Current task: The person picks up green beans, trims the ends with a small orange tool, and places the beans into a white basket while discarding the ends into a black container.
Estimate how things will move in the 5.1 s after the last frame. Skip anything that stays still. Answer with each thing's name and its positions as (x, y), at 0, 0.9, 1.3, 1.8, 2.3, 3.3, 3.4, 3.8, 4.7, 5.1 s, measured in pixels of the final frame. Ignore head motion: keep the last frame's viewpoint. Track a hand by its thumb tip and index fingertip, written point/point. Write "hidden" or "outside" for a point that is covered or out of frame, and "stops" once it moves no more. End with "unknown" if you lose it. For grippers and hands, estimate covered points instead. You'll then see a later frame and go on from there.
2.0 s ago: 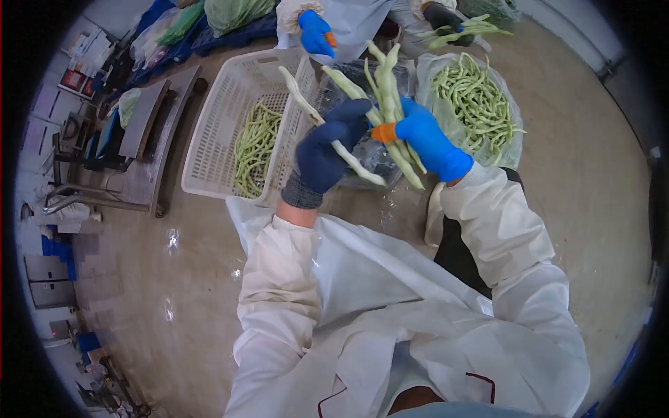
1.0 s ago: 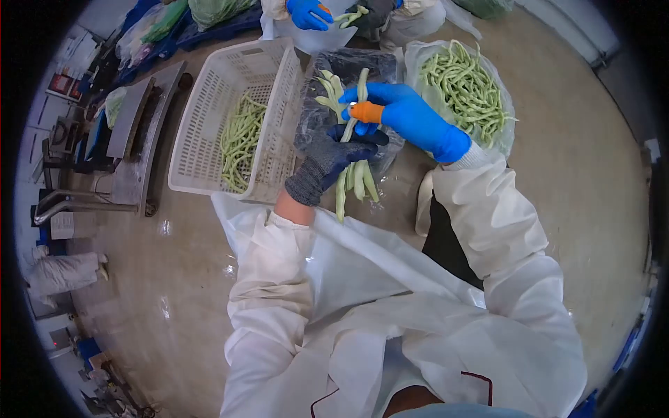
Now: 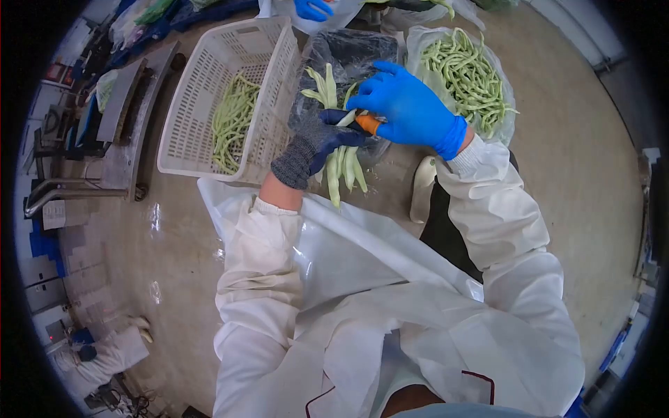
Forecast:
bunch of green beans: (337, 136) (330, 124) (323, 125) (308, 113) (317, 117) (306, 91) (303, 92) (252, 107) (293, 87) (277, 101)
left hand: (355, 143)/(360, 130) (352, 131)/(362, 117) (338, 117)/(347, 102) (306, 92)/(318, 76) (336, 110)/(342, 93) (334, 116)/(328, 98) (331, 113)/(325, 98) (254, 85)/(251, 73) (323, 106)/(323, 83) (279, 84)/(278, 69)
right hand: (369, 119)/(350, 108) (353, 92)/(348, 95) (351, 121)/(343, 104) (363, 126)/(345, 113) (367, 72)/(352, 65) (350, 115)/(339, 101) (345, 110)/(336, 97) (360, 84)/(353, 70) (335, 108)/(330, 98) (341, 90)/(331, 73)

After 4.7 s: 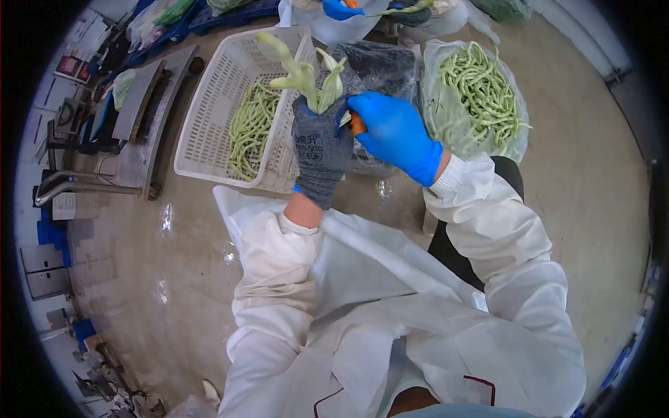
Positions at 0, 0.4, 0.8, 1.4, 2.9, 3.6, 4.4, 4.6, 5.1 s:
bunch of green beans: (317, 99) (301, 112) (306, 115) (322, 130) (317, 128) (337, 138) (255, 116) (277, 115) (300, 98)
left hand: (345, 119)/(346, 96) (304, 96)/(303, 81) (301, 98)/(310, 83) (337, 117)/(339, 107) (337, 147)/(343, 126) (360, 139)/(360, 128) (256, 99)/(246, 88) (282, 98)/(270, 82) (327, 122)/(323, 106)
right hand: (358, 122)/(353, 112) (363, 104)/(354, 87) (354, 109)/(340, 96) (368, 123)/(356, 112) (364, 82)/(347, 56) (371, 103)/(364, 99) (348, 102)/(340, 83) (342, 108)/(335, 99) (343, 125)/(337, 111)

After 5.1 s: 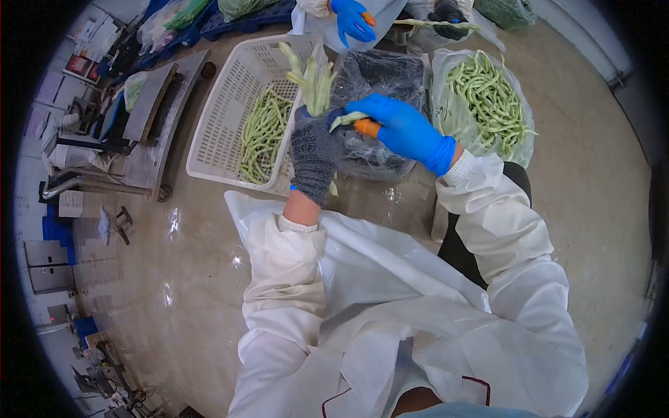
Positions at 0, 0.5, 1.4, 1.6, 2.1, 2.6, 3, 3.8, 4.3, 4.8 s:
bunch of green beans: (317, 102) (322, 115) (286, 116) (332, 119) (335, 127) (272, 120) (301, 122) (309, 128) (327, 129) (330, 109)
left hand: (342, 126)/(339, 110) (351, 131)/(349, 119) (307, 108)/(297, 79) (357, 135)/(360, 98) (362, 130)/(362, 104) (272, 91)/(277, 84) (297, 88)/(308, 98) (298, 88)/(307, 104) (352, 121)/(348, 133) (361, 135)/(338, 128)
right hand: (359, 128)/(353, 115) (374, 117)/(367, 106) (376, 102)/(367, 82) (377, 90)/(365, 64) (386, 101)/(380, 90) (390, 109)/(382, 103) (343, 149)/(334, 130) (356, 148)/(345, 131) (396, 84)/(393, 69) (383, 108)/(371, 99)

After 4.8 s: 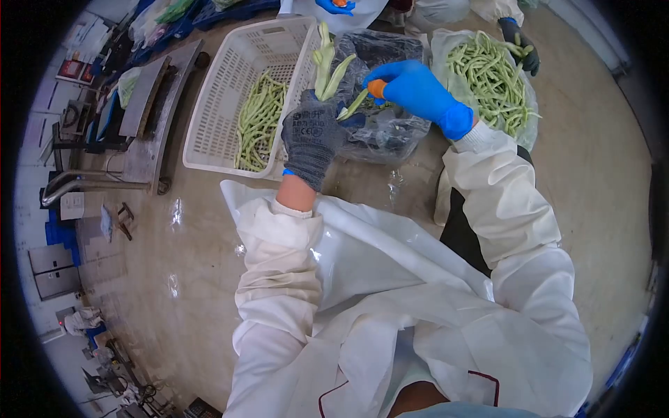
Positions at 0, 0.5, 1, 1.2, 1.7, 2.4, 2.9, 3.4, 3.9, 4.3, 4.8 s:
bunch of green beans: (324, 92) (330, 113) (205, 131) (237, 112) (323, 103) (311, 100) (317, 116) (294, 115) (287, 108) (238, 115) (288, 111)
left hand: (357, 117)/(333, 111) (359, 108)/(353, 110) (216, 100)/(201, 94) (254, 91)/(237, 72) (354, 108)/(338, 58) (348, 94)/(305, 47) (345, 115)/(337, 108) (317, 106)/(304, 103) (296, 80)/(303, 76) (223, 89)/(234, 79) (282, 79)/(292, 65)
right hand: (379, 89)/(366, 80) (374, 88)/(361, 82) (387, 92)/(382, 71) (380, 95)/(375, 76) (371, 84)/(359, 68) (373, 92)/(363, 87) (375, 99)/(354, 91) (382, 89)/(375, 89) (377, 100)/(375, 106) (388, 82)/(382, 69) (357, 102)/(342, 107)

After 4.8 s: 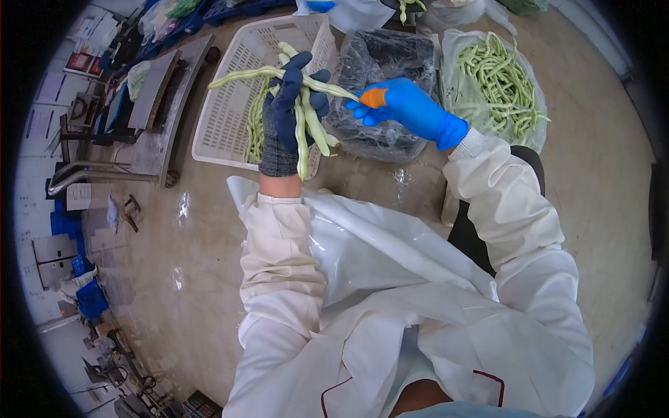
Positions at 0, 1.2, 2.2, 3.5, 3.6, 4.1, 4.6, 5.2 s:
bunch of green beans: (301, 104) (237, 113) (310, 109) (211, 126) (205, 130) (245, 112) (309, 109) (328, 115)
left hand: (296, 73)/(306, 60) (244, 101)/(223, 91) (340, 94)/(336, 78) (198, 101)/(204, 89) (194, 106)/(199, 93) (254, 87)/(248, 72) (333, 101)/(324, 89) (349, 95)/(348, 89)
right hand: (370, 98)/(354, 102) (436, 52)/(437, 40) (419, 59)/(411, 61) (431, 76)/(432, 72) (421, 75)/(418, 60) (385, 76)/(379, 60) (388, 85)/(376, 71) (386, 78)/(377, 73)

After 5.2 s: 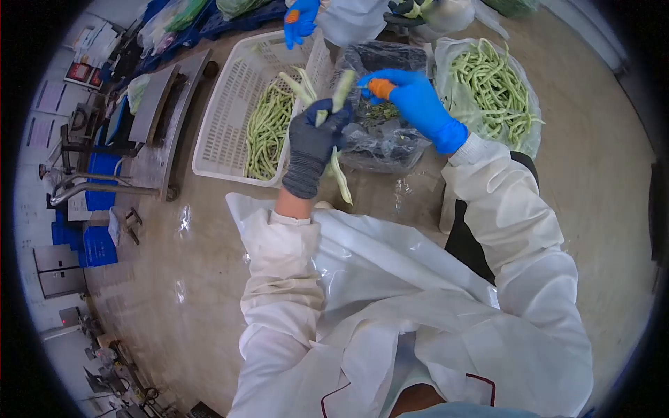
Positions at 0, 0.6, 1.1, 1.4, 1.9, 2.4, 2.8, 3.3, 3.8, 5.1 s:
bunch of green beans: (322, 131) (207, 145) (334, 141) (316, 146) (318, 136) (319, 129) (279, 125) (297, 127) (315, 136) (297, 118)
left hand: (341, 110)/(341, 105) (206, 119)/(188, 116) (355, 158)/(368, 135) (346, 126)/(349, 98) (343, 129)/(341, 111) (348, 122)/(343, 110) (265, 97)/(265, 81) (289, 97)/(290, 80) (331, 119)/(329, 104) (299, 100)/(291, 85)
right hand: (376, 93)/(368, 88) (395, 94)/(386, 72) (378, 88)/(360, 66) (395, 96)/(375, 84) (387, 101)/(374, 87) (388, 92)/(378, 88) (397, 86)/(393, 70) (368, 124)/(357, 117) (375, 107)/(370, 103) (370, 144)/(362, 141)

